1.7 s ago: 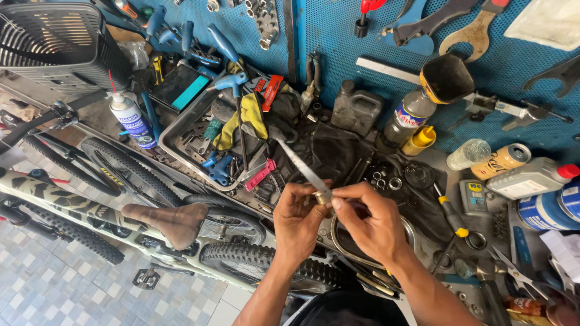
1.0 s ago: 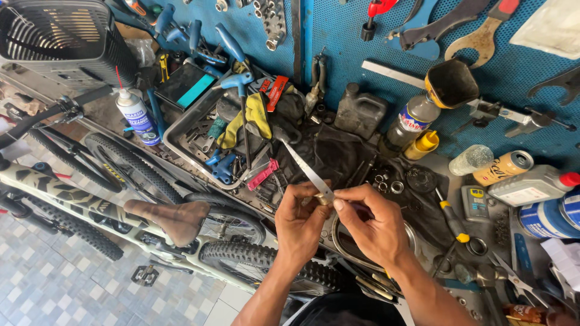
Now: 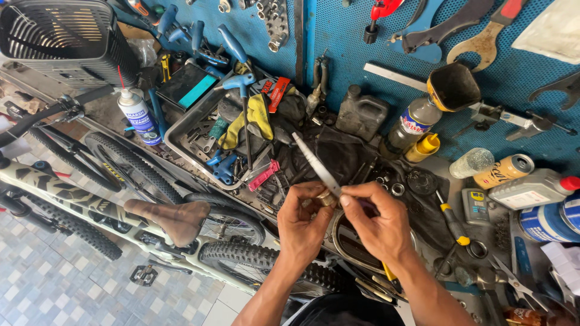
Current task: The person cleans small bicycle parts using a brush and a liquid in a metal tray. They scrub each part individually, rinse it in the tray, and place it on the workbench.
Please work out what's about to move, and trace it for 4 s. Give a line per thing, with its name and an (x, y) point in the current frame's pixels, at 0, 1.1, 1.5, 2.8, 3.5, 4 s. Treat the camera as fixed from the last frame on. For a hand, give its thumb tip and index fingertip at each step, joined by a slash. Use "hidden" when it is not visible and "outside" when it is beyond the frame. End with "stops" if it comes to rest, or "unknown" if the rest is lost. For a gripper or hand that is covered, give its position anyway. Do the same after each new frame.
purple-handled scissors: (334, 187) (328, 200) (335, 184) (334, 188) (334, 190) (336, 182)

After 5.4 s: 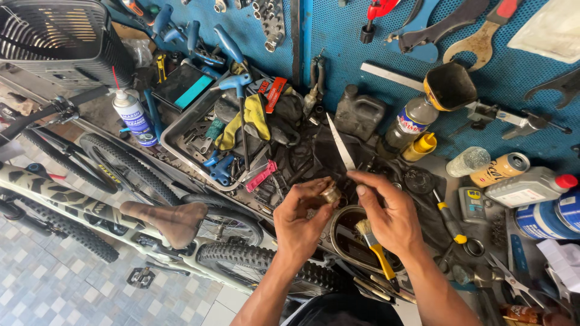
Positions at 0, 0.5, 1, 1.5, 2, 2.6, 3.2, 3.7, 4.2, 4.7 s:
purple-handled scissors: (351, 168) (347, 177) (339, 180) (335, 181) (333, 178) (331, 183) (333, 181) (333, 184) (332, 188) (341, 180)
right hand: (358, 192)/(352, 176) (333, 204)/(342, 191) (337, 201)/(344, 185) (346, 193)/(341, 178) (345, 191)/(342, 177) (346, 197)/(341, 183) (346, 195)/(342, 182) (347, 197)/(343, 184) (344, 200)/(339, 186) (353, 194)/(351, 181)

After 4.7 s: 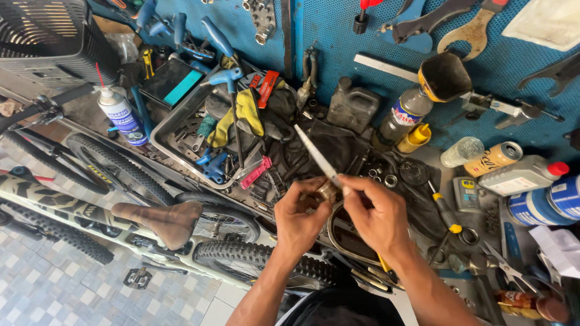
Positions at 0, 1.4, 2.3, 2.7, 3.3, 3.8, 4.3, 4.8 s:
purple-handled scissors: (333, 177) (481, 236) stops
small cylindrical metal hub part: (326, 190) (360, 219) hidden hidden (357, 233) (349, 226) (358, 221) (352, 221)
yellow-handled brush: (382, 262) (395, 244) hidden hidden (403, 250) (395, 241) (402, 233) (394, 230)
left hand: (328, 200)/(320, 188) (363, 227)/(365, 214) outside outside (362, 241)/(360, 224) (360, 233)/(354, 219) stops
right hand: (346, 189)/(344, 176) (400, 263)/(413, 246) unknown

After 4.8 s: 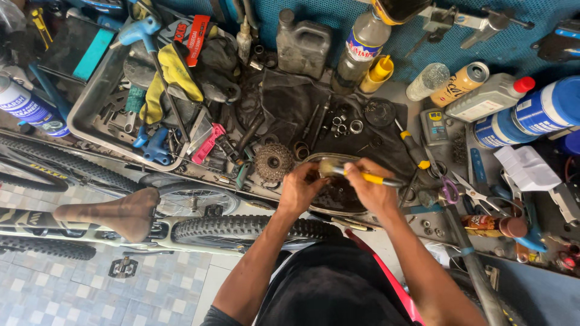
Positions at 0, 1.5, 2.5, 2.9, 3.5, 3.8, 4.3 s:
yellow-handled brush: (362, 176) (359, 185) (368, 179) (360, 181) (360, 184) (356, 187) (364, 182)
right hand: (348, 166)/(352, 173) (347, 174)/(349, 175) (351, 171)/(356, 177) (348, 171)/(352, 179) (347, 173)/(350, 184) (343, 177)/(352, 185) (350, 182)/(352, 171)

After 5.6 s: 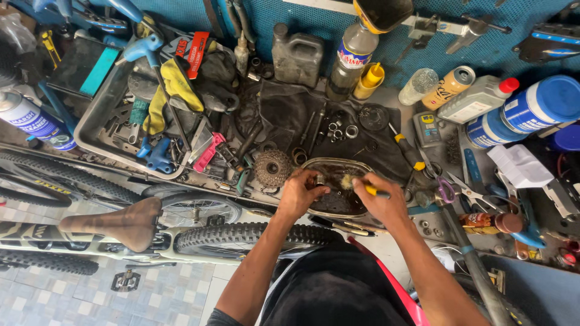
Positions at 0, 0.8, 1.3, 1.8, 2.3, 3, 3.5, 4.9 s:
yellow-handled brush: (367, 188) (371, 184) (368, 184) (354, 190) (361, 191) stops
right hand: (354, 181)/(360, 183) (356, 176)/(358, 175) (353, 180)/(357, 179) (343, 183)/(343, 179) (351, 188)/(356, 184) (344, 184)/(344, 180) (350, 186)/(355, 181) (349, 196)/(354, 185)

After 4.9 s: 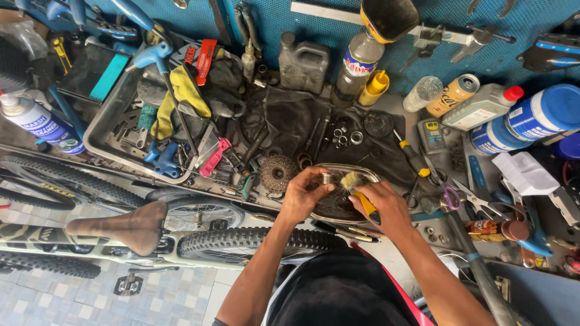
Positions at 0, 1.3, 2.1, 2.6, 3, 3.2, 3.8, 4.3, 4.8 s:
small cylindrical metal hub part: (326, 178) (325, 182) (323, 182) (325, 177) (327, 172) (329, 173) (326, 184) (318, 154) (311, 126)
yellow-handled brush: (362, 197) (372, 196) (362, 197) (364, 177) (374, 193) (383, 187) (361, 192) (388, 193) (395, 197)
left hand: (333, 188)/(329, 173) (332, 187)/(323, 173) (328, 187)/(326, 173) (324, 184)/(330, 174) (332, 182)/(331, 165) (333, 183)/(333, 166) (330, 192)/(329, 177) (355, 181)/(354, 157) (319, 132)/(310, 121)
right hand: (352, 199)/(357, 188) (362, 193)/(368, 190) (351, 197)/(351, 187) (362, 167)/(357, 180) (362, 194)/(366, 188) (369, 185)/(373, 179) (351, 189)/(358, 184) (376, 186)/(380, 183) (383, 190)/(386, 187)

